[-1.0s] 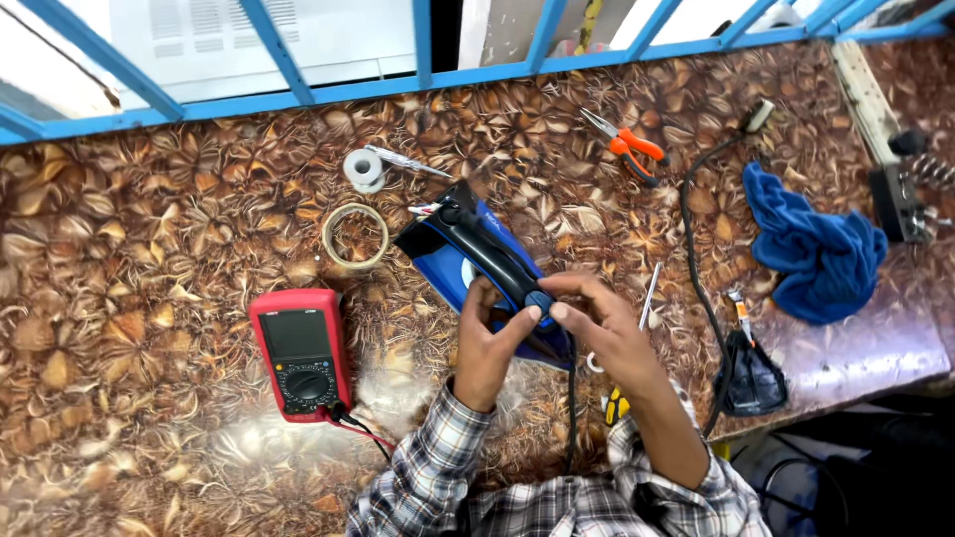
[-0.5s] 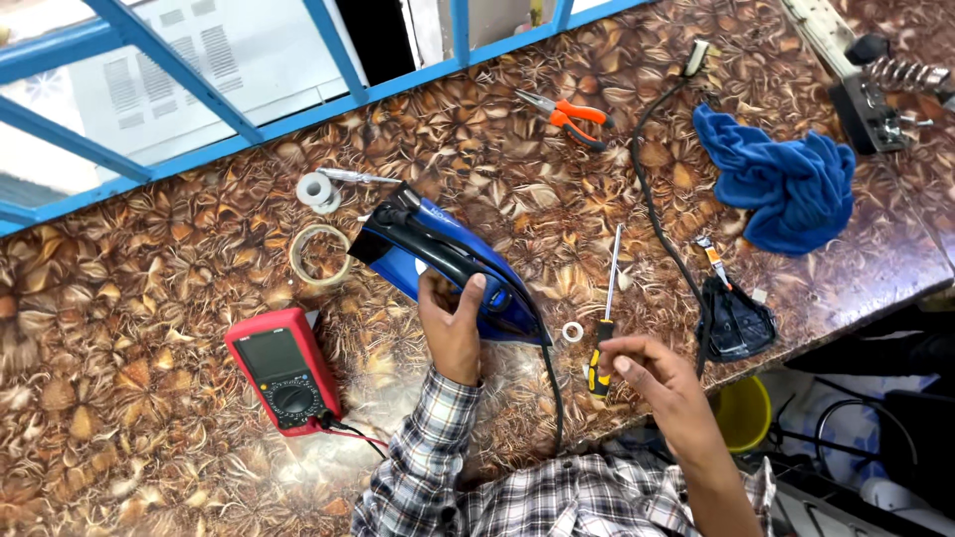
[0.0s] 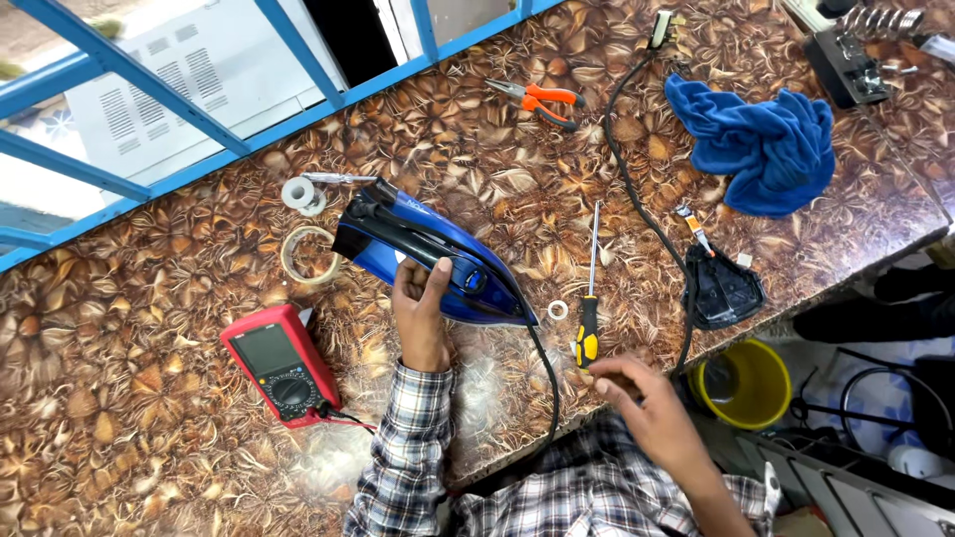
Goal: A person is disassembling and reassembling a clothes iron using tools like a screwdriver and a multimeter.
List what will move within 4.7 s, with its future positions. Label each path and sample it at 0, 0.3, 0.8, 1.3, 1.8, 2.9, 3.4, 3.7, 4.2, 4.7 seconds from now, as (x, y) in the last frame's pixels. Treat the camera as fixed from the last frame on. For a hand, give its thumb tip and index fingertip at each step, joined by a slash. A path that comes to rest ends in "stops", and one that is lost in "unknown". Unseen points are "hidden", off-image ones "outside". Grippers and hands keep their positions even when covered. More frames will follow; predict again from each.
blue and black clothes iron: (427, 257) (431, 259) (443, 258) (443, 258) (461, 247) (583, 301) (598, 331) (613, 346) (492, 298) (459, 291)
yellow and black screwdriver: (589, 298) (589, 298) (589, 298) (617, 283) (633, 269) stops
left hand: (445, 263)/(429, 256) (440, 276)/(430, 265) (545, 344)/(539, 336) (487, 278)/(458, 277) (442, 204)/(405, 207) (512, 303)/(552, 239) (532, 326)/(576, 271) (544, 339)/(591, 290) (468, 301)/(501, 266) (441, 317)/(473, 297)
right hand: (598, 382)/(586, 371) (553, 402)/(544, 372) (593, 411)/(585, 395) (623, 359)/(611, 334) (659, 344)/(640, 325) (653, 353)/(632, 335) (654, 352)/(636, 331) (654, 358)/(638, 332) (671, 431)/(643, 413) (715, 356)/(724, 298)

